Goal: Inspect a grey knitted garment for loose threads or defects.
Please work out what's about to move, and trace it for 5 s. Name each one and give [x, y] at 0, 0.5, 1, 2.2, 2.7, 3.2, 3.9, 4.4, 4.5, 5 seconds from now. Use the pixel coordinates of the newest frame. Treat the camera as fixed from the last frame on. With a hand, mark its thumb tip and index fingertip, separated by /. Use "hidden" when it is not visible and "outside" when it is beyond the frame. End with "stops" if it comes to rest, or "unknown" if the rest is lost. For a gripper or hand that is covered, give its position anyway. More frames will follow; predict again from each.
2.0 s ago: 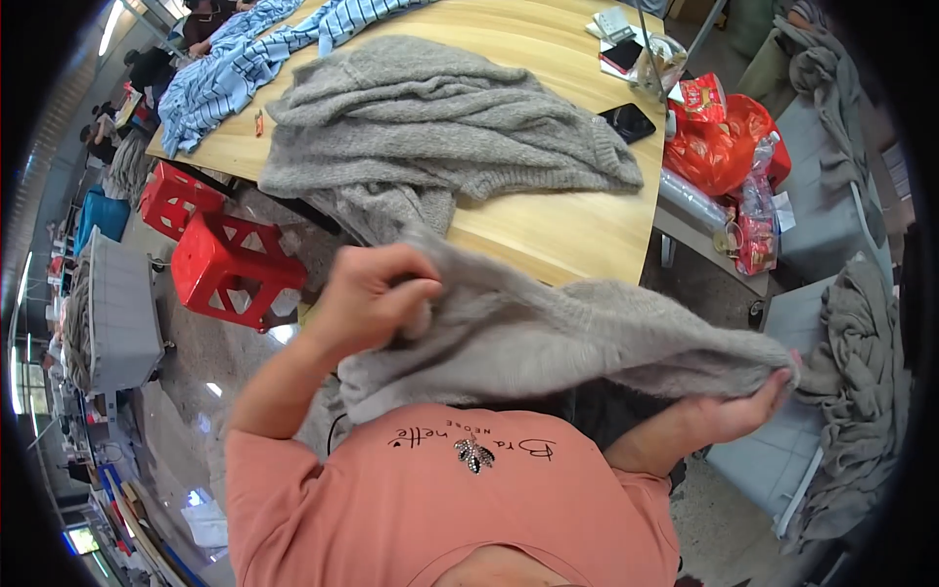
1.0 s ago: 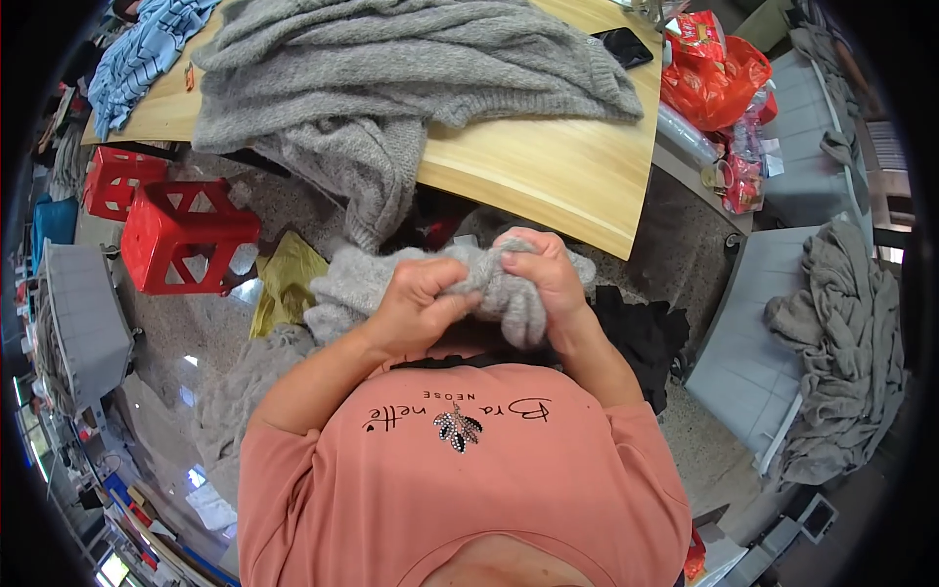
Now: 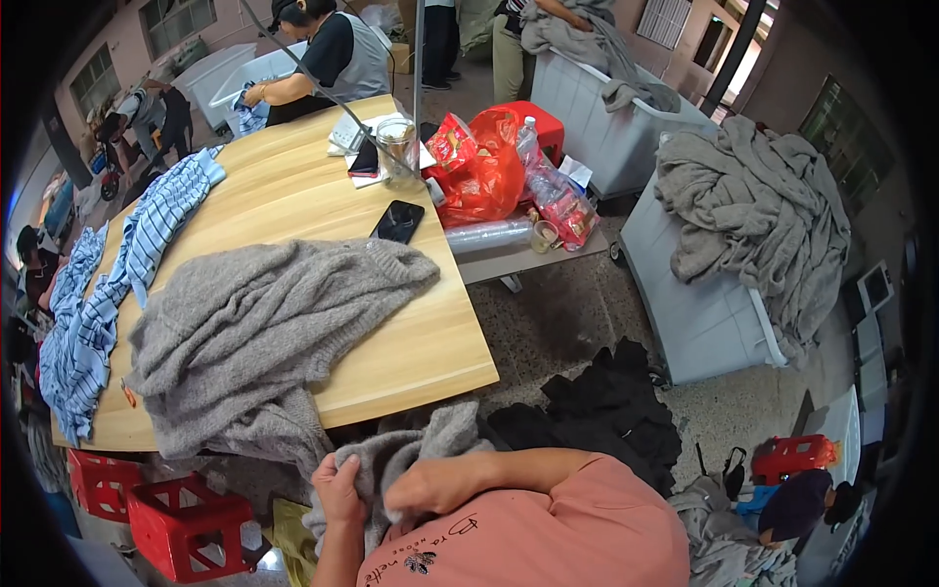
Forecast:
grey knitted cardigan: [393, 462] [395, 458] [378, 485] [372, 473] [393, 473] [376, 472] [383, 471] [374, 471] stops
left hand: [359, 459]/[361, 457] [371, 473]/[377, 469] [386, 478]/[386, 470] [357, 450]/[359, 449] [382, 482]/[375, 474] [345, 478]/[345, 474] [387, 469]/[391, 471] [387, 473]/[385, 469] [386, 475]/[386, 471] [378, 471]/[379, 466]
right hand: [408, 502]/[400, 499] [394, 483]/[395, 481] [402, 474]/[391, 473] [392, 442]/[382, 427] [447, 409]/[436, 397] [446, 398]/[435, 391] [401, 480]/[399, 479] [396, 470]/[390, 469] stops

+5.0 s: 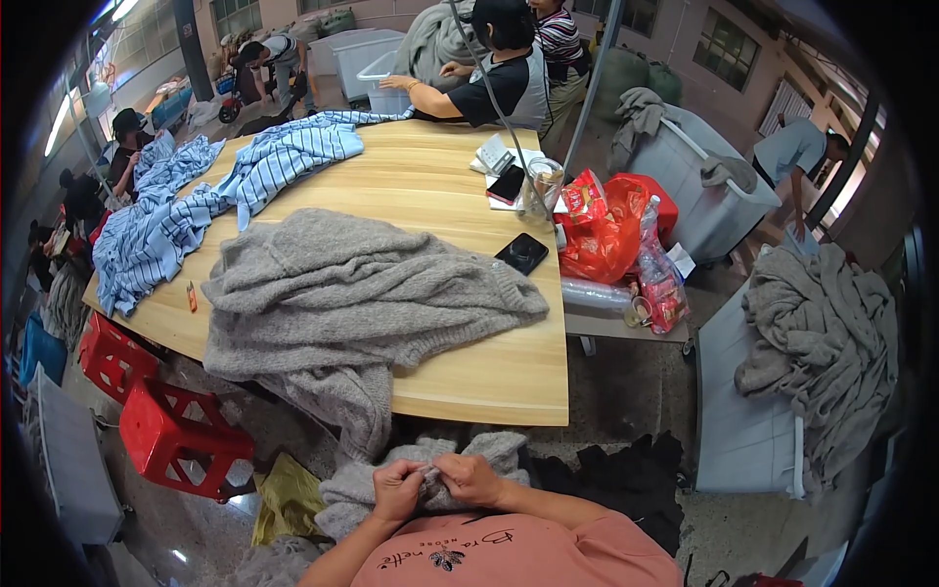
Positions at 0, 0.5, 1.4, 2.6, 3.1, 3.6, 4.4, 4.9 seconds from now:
grey knitted cardigan: [418, 465] [423, 477] [423, 485] [401, 477] [396, 476] [419, 479] [453, 464] [443, 465]
left hand: [422, 472]/[425, 467] [422, 483]/[417, 473] [394, 484]/[393, 480] [435, 482]/[438, 475] [431, 475]/[432, 473] [410, 473]/[404, 471] [408, 474]/[414, 469] [419, 448]/[424, 441]
right hand: [440, 474]/[438, 469] [448, 483]/[445, 471] [507, 436]/[503, 429] [457, 477]/[443, 472] [455, 477]/[449, 473] [476, 463]/[466, 456] [478, 501]/[473, 490] [468, 477]/[466, 466]

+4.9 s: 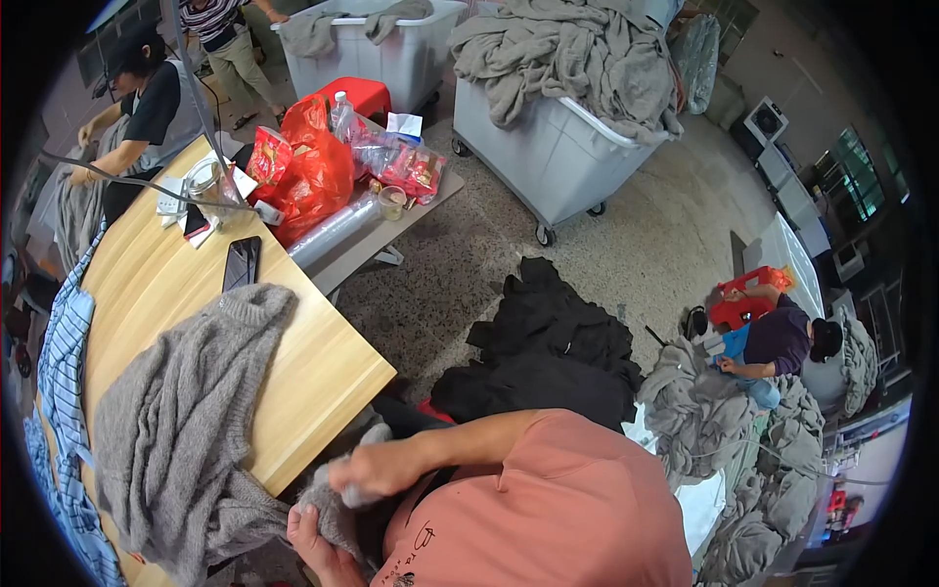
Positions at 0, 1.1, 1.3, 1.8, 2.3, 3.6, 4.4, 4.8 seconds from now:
grey knitted cardigan: [337, 502] [329, 523] [325, 521] [323, 529] [319, 534] [350, 510] [356, 523] [366, 525]
left hand: [311, 505]/[309, 495] [352, 513]/[347, 509] [349, 513]/[343, 510] [342, 517]/[334, 514] [352, 528]/[339, 522] [350, 537]/[348, 540] [405, 570]/[394, 566] [403, 585]/[401, 578]
right hand: [361, 495]/[349, 489] [364, 502]/[350, 503] [357, 500]/[349, 499] [355, 500]/[348, 499] [358, 507]/[347, 509] [390, 443]/[374, 450] [422, 451]/[408, 452] [374, 466]/[356, 461]

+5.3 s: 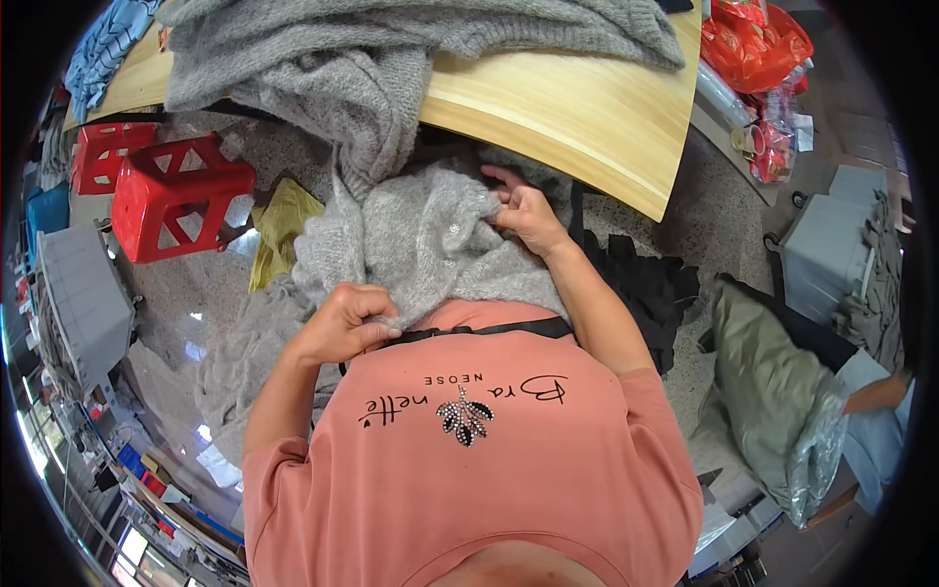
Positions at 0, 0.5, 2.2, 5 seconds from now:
grey knitted cardigan: [425, 247] [461, 235] [197, 485] [223, 423]
grey knitted cardigan: [393, 32] [393, 32] [393, 32] [446, 176]
left hand: [394, 334]/[387, 326] [443, 234]/[436, 198] [216, 433]/[220, 441] unknown
right hand: [487, 214]/[482, 178] [495, 240]/[484, 223] [467, 238]/[465, 235] [492, 52]/[490, 14]

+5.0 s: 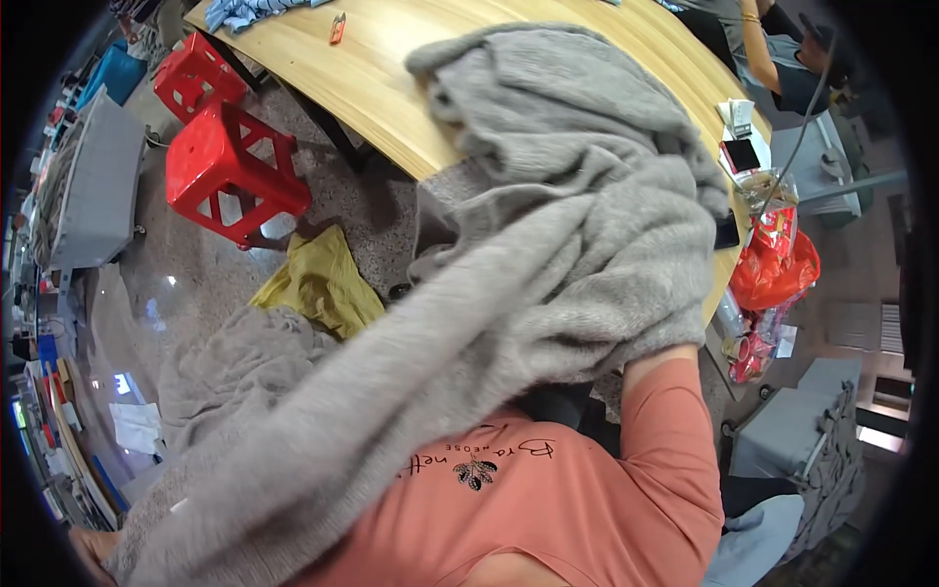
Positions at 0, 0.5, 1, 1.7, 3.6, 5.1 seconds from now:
grey knitted cardigan: [506, 316] [449, 362] [615, 407] [642, 423] [585, 427] [589, 398]
right hand: [589, 237]/[599, 204] [506, 283]/[511, 250] [669, 489]/[693, 454] [701, 437]/[730, 429] [731, 526]/[742, 509] [587, 401]/[596, 389]

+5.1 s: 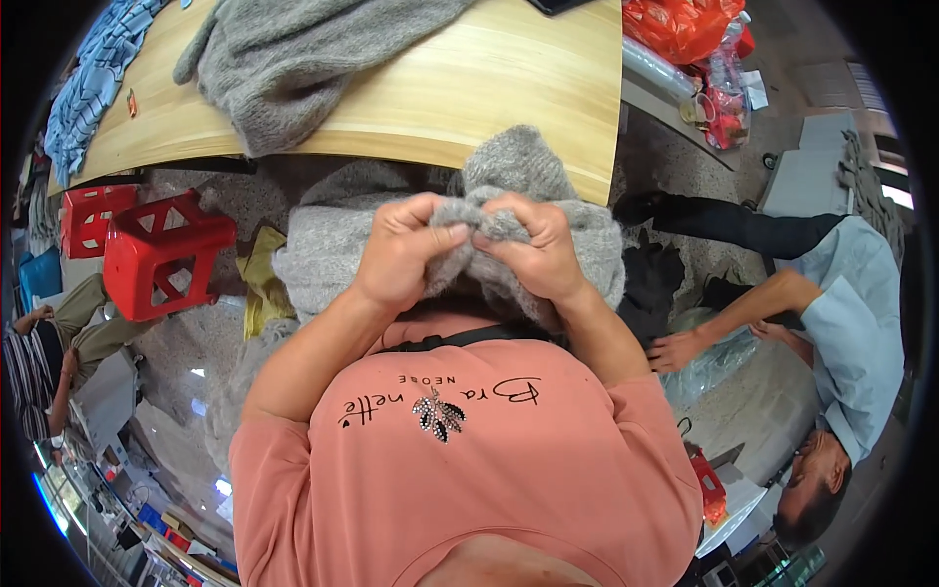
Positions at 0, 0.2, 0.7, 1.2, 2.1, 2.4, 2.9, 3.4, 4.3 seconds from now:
grey knitted cardigan: [469, 235] [463, 230] [471, 221] [455, 217] [443, 211] [442, 208] [452, 214] [442, 217] [435, 223]
left hand: [465, 230]/[473, 220] [371, 142]/[385, 135] [250, 110]/[257, 93] [456, 231]/[461, 228] [429, 230]/[433, 218] [425, 229]/[435, 214] [430, 209]/[426, 191] [381, 239]/[384, 239] [357, 247]/[356, 236]
right hand: [478, 239]/[479, 220] [525, 252]/[520, 219] [684, 236]/[696, 227] [472, 263]/[469, 257] [468, 236]/[454, 222] [472, 230]/[456, 215] [521, 214]/[516, 197] [567, 186]/[568, 176] [543, 202]/[528, 183]

